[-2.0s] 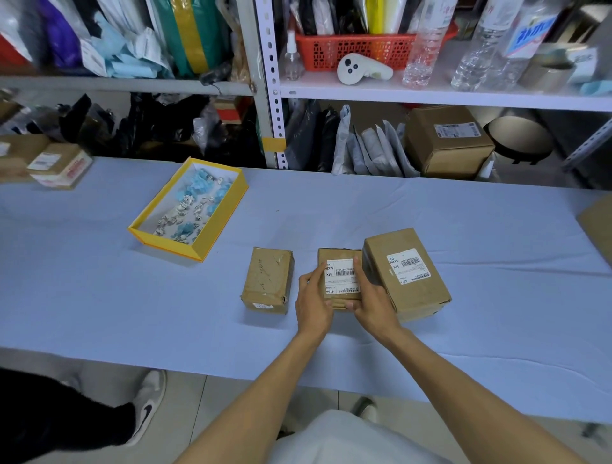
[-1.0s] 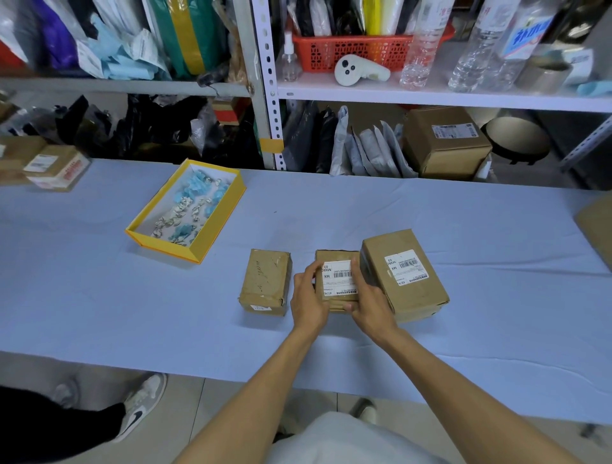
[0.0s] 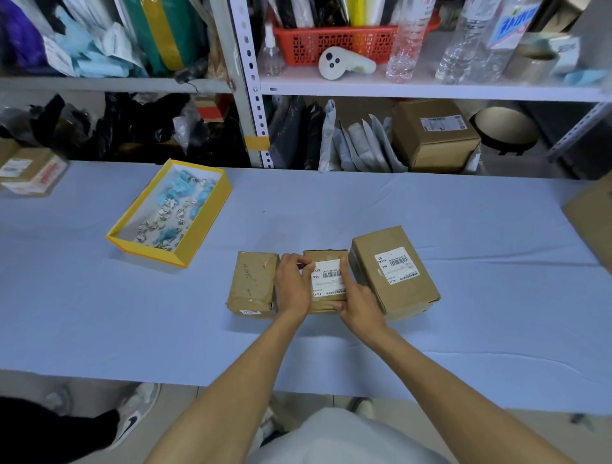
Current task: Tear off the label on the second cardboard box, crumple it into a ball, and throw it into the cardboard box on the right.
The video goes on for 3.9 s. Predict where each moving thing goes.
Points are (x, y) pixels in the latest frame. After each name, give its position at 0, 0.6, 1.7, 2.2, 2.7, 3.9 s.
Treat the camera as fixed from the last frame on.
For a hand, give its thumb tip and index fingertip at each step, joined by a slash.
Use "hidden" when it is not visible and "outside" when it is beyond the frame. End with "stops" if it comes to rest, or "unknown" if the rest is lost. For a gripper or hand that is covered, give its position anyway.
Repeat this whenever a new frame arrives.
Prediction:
right hand: (339, 302)/(347, 253) (339, 304)/(349, 255) (338, 305)/(348, 256) (338, 305)/(349, 255) (340, 303)/(346, 254) (335, 318)/(353, 256)

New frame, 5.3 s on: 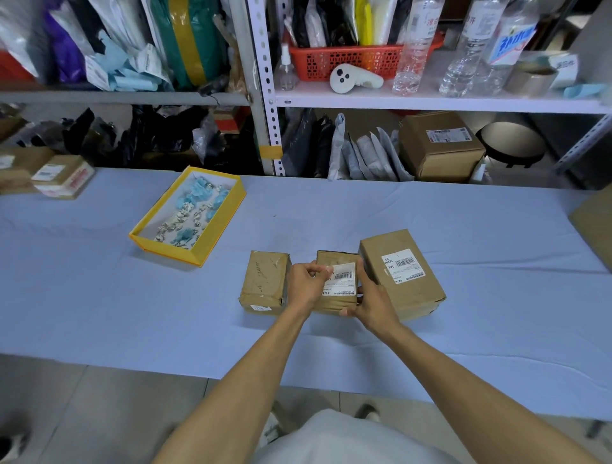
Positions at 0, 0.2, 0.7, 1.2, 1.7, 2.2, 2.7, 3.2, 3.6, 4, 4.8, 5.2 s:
white barcode label: (339, 279) (340, 280) (341, 280) (344, 275) (320, 246) (298, 232) (287, 235) (281, 241) (281, 242) (282, 241) (285, 241) (288, 241)
left hand: (331, 267)/(329, 270) (331, 268)/(329, 271) (330, 267)/(329, 272) (329, 260)/(330, 267) (313, 266)/(306, 243) (323, 283)/(293, 244) (317, 287)/(291, 247) (314, 290)/(291, 251) (317, 287)/(292, 252) (317, 290)/(295, 253) (314, 294)/(299, 253) (312, 291)/(300, 251)
right hand: (341, 312)/(358, 254) (341, 312)/(357, 252) (341, 313)/(357, 252) (343, 314)/(356, 257) (339, 313)/(365, 252) (334, 310)/(353, 255) (347, 265)/(346, 249) (348, 271)/(350, 264) (325, 281)/(351, 258) (320, 295)/(349, 263) (338, 291)/(349, 256) (346, 284)/(349, 258)

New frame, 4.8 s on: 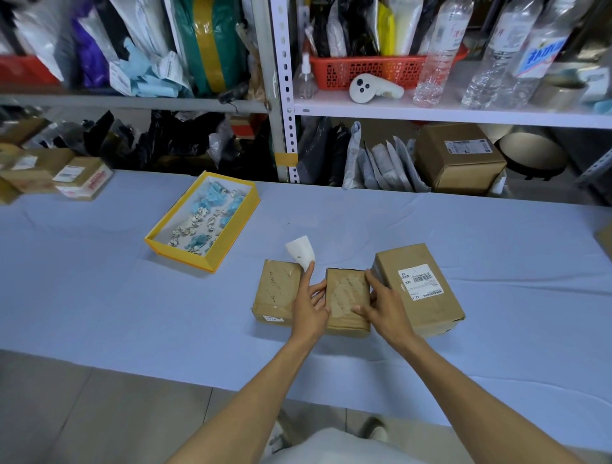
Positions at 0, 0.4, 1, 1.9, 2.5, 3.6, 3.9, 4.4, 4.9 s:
white barcode label: (300, 252) (303, 251) (337, 258) (354, 284) (351, 275) (355, 264) (354, 263) (351, 268) (360, 266)
left hand: (328, 308)/(314, 265) (327, 304)/(315, 263) (334, 283)/(334, 262) (351, 277)/(348, 274) (348, 274)/(349, 276) (346, 261)/(354, 262) (347, 261)/(346, 264) (349, 266)/(349, 271) (355, 261)/(363, 270)
right hand: (353, 305)/(365, 269) (361, 299)/(365, 272) (368, 285)/(366, 278) (368, 283)/(355, 274) (350, 274)/(356, 267) (360, 265)/(352, 268) (359, 270)/(349, 267) (346, 270)/(350, 268) (364, 267)/(368, 268)

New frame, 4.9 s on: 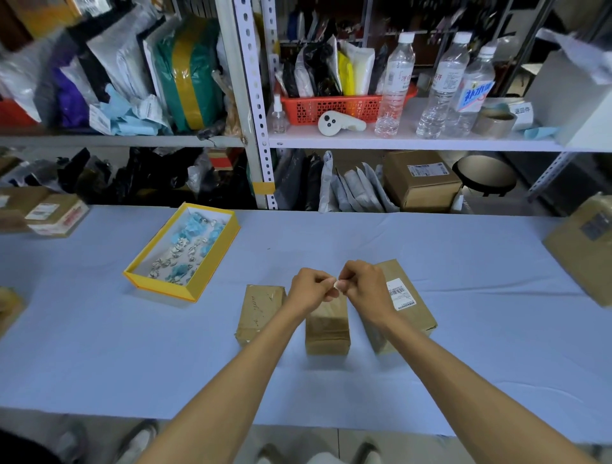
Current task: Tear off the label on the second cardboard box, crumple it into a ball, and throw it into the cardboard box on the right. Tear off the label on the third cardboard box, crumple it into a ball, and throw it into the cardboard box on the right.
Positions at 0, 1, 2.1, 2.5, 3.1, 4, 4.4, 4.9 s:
white barcode label: (337, 284) hidden outside outside hidden hidden hidden hidden
left hand: (332, 280)/(340, 288) (452, 259)/(456, 264) (581, 234)/(573, 242) outside (602, 230)/(604, 239) (395, 267)/(404, 266) (382, 284)/(376, 270) (391, 327)/(376, 302)
right hand: (340, 284)/(343, 285) (498, 280)/(508, 275) outside outside outside (459, 261)/(458, 250) (426, 288)/(431, 273) (413, 334)/(422, 323)

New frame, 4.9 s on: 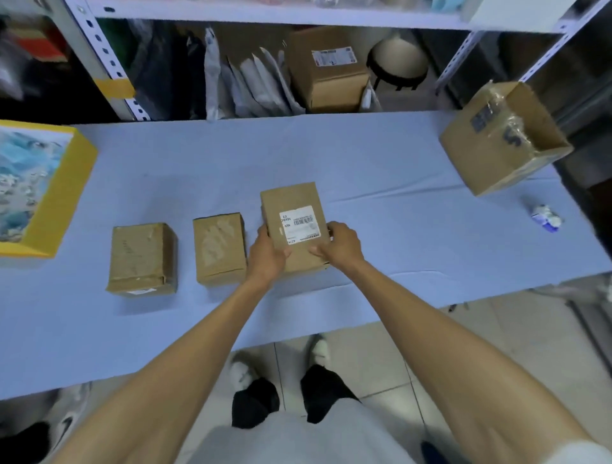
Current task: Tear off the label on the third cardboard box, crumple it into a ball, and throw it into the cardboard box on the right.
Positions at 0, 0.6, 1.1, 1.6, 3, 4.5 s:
larger brown cardboard box: (295, 227) (303, 236) (301, 235) (299, 234) stops
left hand: (289, 248)/(275, 224) (294, 267)/(270, 227) (293, 264)/(284, 224) (284, 270)/(285, 232) (290, 236)/(291, 233) (294, 232)/(292, 236)
right hand: (311, 251)/(321, 237) (316, 267)/(323, 232) (312, 264)/(325, 237) (312, 262)/(324, 232) (313, 264)/(323, 233) (309, 261)/(318, 230)

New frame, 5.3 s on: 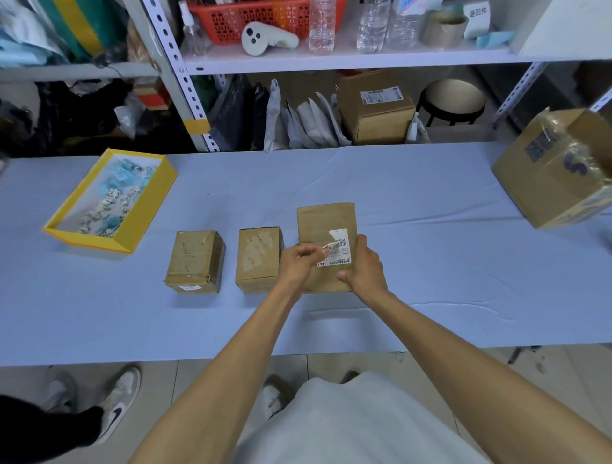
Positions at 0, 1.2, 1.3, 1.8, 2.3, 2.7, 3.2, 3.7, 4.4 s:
right hand: (339, 274)/(350, 247) (341, 272)/(351, 245) (340, 271)/(351, 245) (341, 272)/(351, 247) (340, 271)/(357, 218) (342, 279)/(358, 220) (342, 278)/(358, 218) stops

